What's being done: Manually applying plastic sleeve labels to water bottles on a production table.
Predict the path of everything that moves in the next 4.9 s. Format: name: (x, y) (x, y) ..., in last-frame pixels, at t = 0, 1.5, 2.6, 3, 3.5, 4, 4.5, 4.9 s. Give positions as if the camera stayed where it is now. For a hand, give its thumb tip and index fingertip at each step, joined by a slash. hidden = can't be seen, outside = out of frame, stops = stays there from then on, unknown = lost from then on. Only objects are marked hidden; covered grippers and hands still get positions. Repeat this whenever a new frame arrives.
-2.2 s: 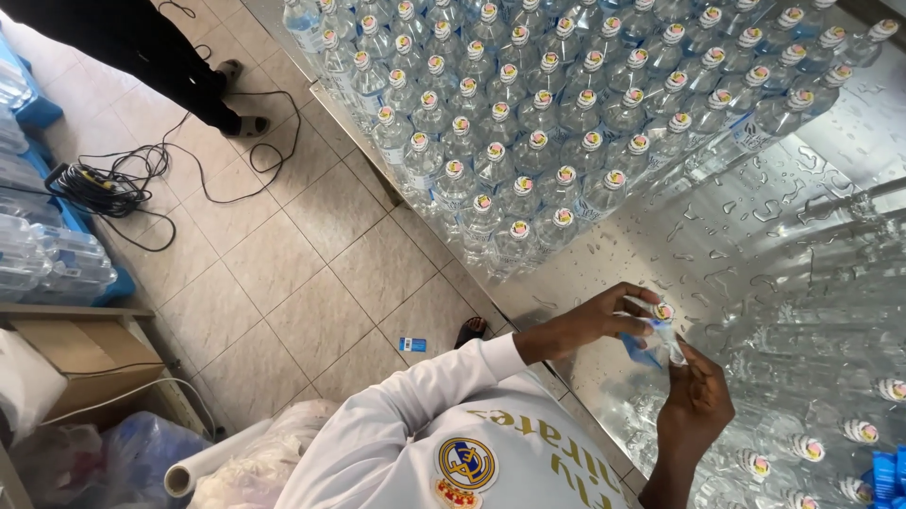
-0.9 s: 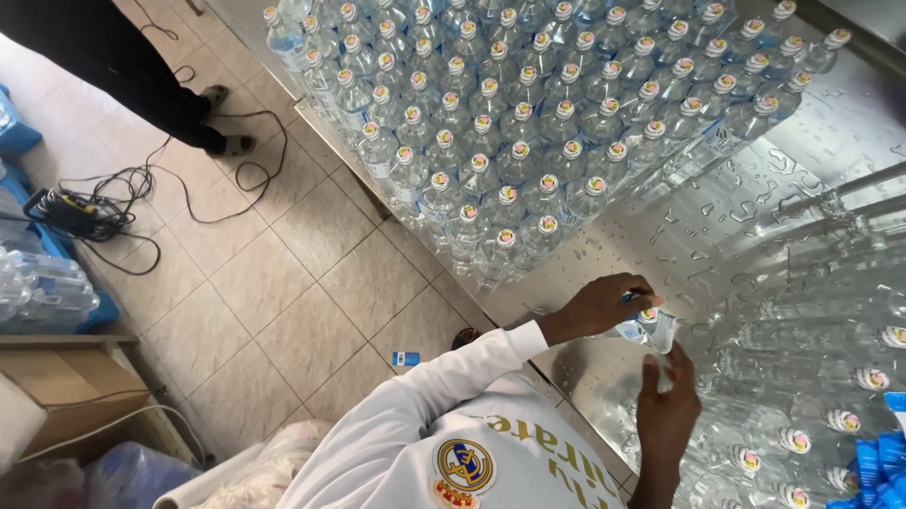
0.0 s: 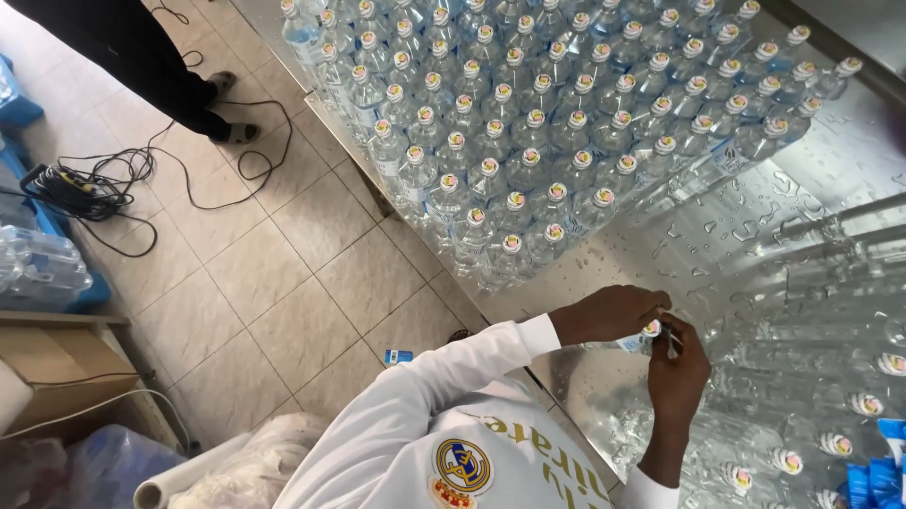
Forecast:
clear water bottle: (628, 336) (626, 334) (639, 343) (640, 342) (641, 338) (640, 341) (645, 342) (649, 344)
left hand: (659, 310)/(665, 309) (638, 330)/(655, 306) (651, 321)/(658, 307) (637, 324)/(645, 307) (643, 316)/(650, 312) (639, 318)/(647, 317) (628, 327)/(644, 310) (637, 328)/(641, 306)
right hand: (663, 337)/(663, 319) (654, 340)/(669, 324) (660, 351)/(674, 336) (669, 348)/(678, 329) (673, 343)/(671, 322) (667, 351)/(668, 331) (657, 360)/(675, 340) (656, 361)/(681, 344)

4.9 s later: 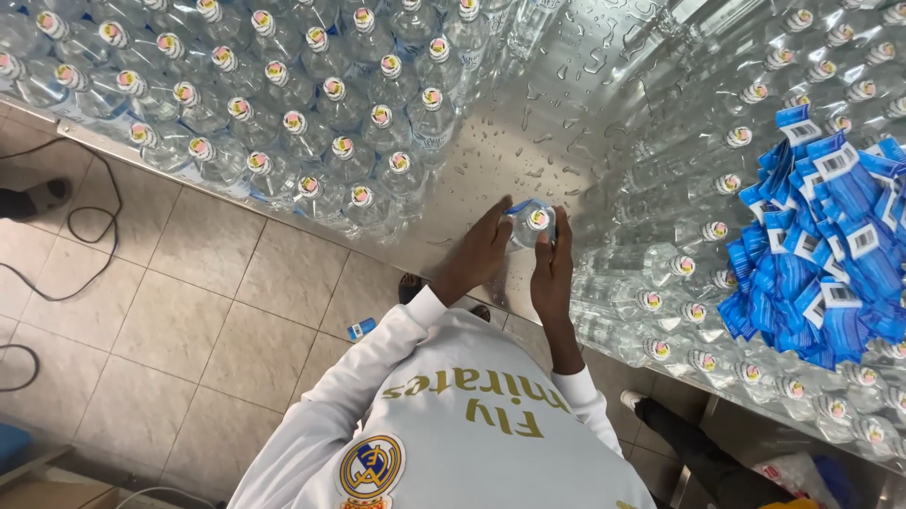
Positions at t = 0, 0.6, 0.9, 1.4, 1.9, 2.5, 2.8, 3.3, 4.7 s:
left hand: (512, 219)/(512, 193) (513, 217)/(520, 195) (507, 219)/(516, 199) (505, 215)/(517, 198) (507, 202)/(520, 192) (511, 198)/(528, 194) (509, 204)/(527, 190) (503, 226)/(522, 194) (504, 227)/(519, 194)
right hand: (545, 239)/(562, 210) (549, 240)/(559, 212) (546, 248)/(560, 219) (555, 238)/(558, 214) (560, 230)/(554, 207) (560, 233)/(559, 208) (561, 232)/(553, 211) (541, 250)/(555, 219) (522, 248)/(558, 218)

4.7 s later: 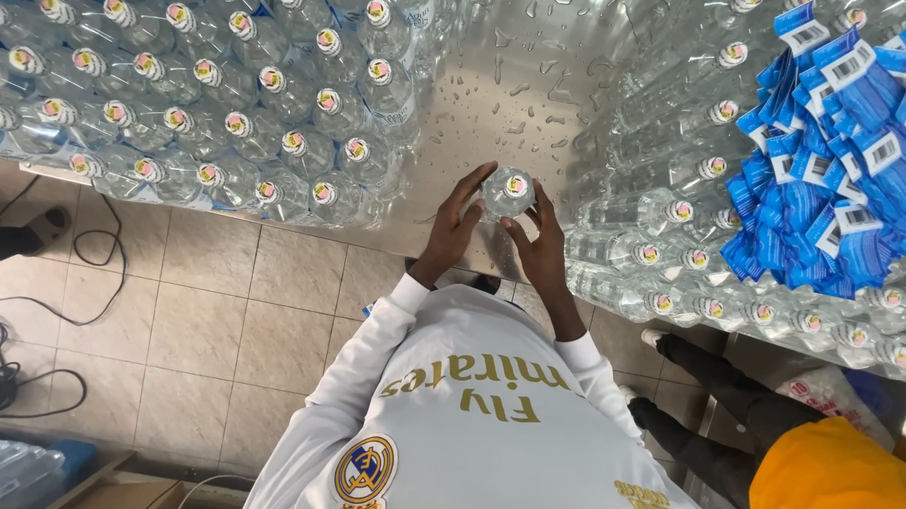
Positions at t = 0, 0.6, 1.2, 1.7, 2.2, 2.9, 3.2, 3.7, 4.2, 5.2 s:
clear water bottle: (507, 197) (502, 201) (488, 24) outside stops
blue and white sleeve label: (505, 205) (497, 210) (483, 39) outside stops
clear water bottle: hidden hidden hidden outside outside (522, 140) (531, 180) (540, 183) stops
blue and white sleeve label: hidden hidden hidden hidden hidden hidden hidden hidden (844, 127) (536, 226)
left hand: (480, 203)/(491, 165) (472, 179)/(479, 180) (443, 234)/(436, 200) (429, 280)/(447, 269) (428, 283)/(434, 282) (464, 275)/(477, 270) (498, 292)/(510, 288) (540, 282)/(548, 276) (564, 286)/(576, 279) (526, 197)/(531, 197)
right hand: (504, 221)/(538, 182) (479, 218)/(514, 186) (465, 57)/(507, 42) outside outside (539, 125)/(555, 112) (528, 179)/(540, 161) (821, 122)/(838, 65) (841, 134)/(831, 120) (576, 188)/(586, 206)

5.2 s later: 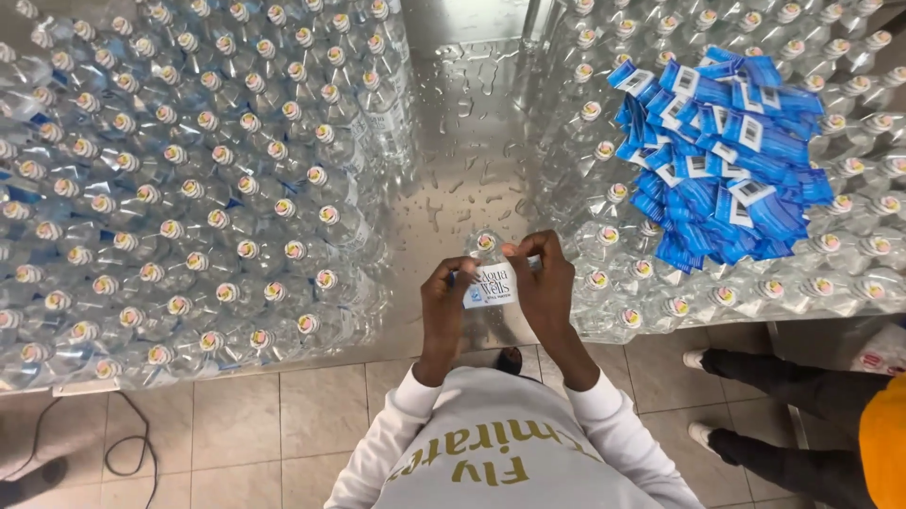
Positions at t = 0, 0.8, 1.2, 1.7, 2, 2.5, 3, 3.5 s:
blue and white sleeve label: (490, 284) (486, 300) (494, 296) (501, 290) (478, 295) (504, 301) (508, 289) (494, 286)
left hand: (473, 265)/(478, 263) (449, 255)/(467, 298) (505, 291)/(490, 277) (495, 273)/(493, 276) (444, 320)/(477, 267) (493, 255)/(500, 295) (520, 286)/(505, 278) (511, 273)/(497, 263)
right hand: (507, 243)/(523, 254) (472, 253)/(499, 279) (510, 239)/(515, 265) (527, 236)/(530, 267) (459, 319)/(475, 331) (505, 251)/(521, 286) (534, 231)/(526, 256) (517, 267)/(511, 275)

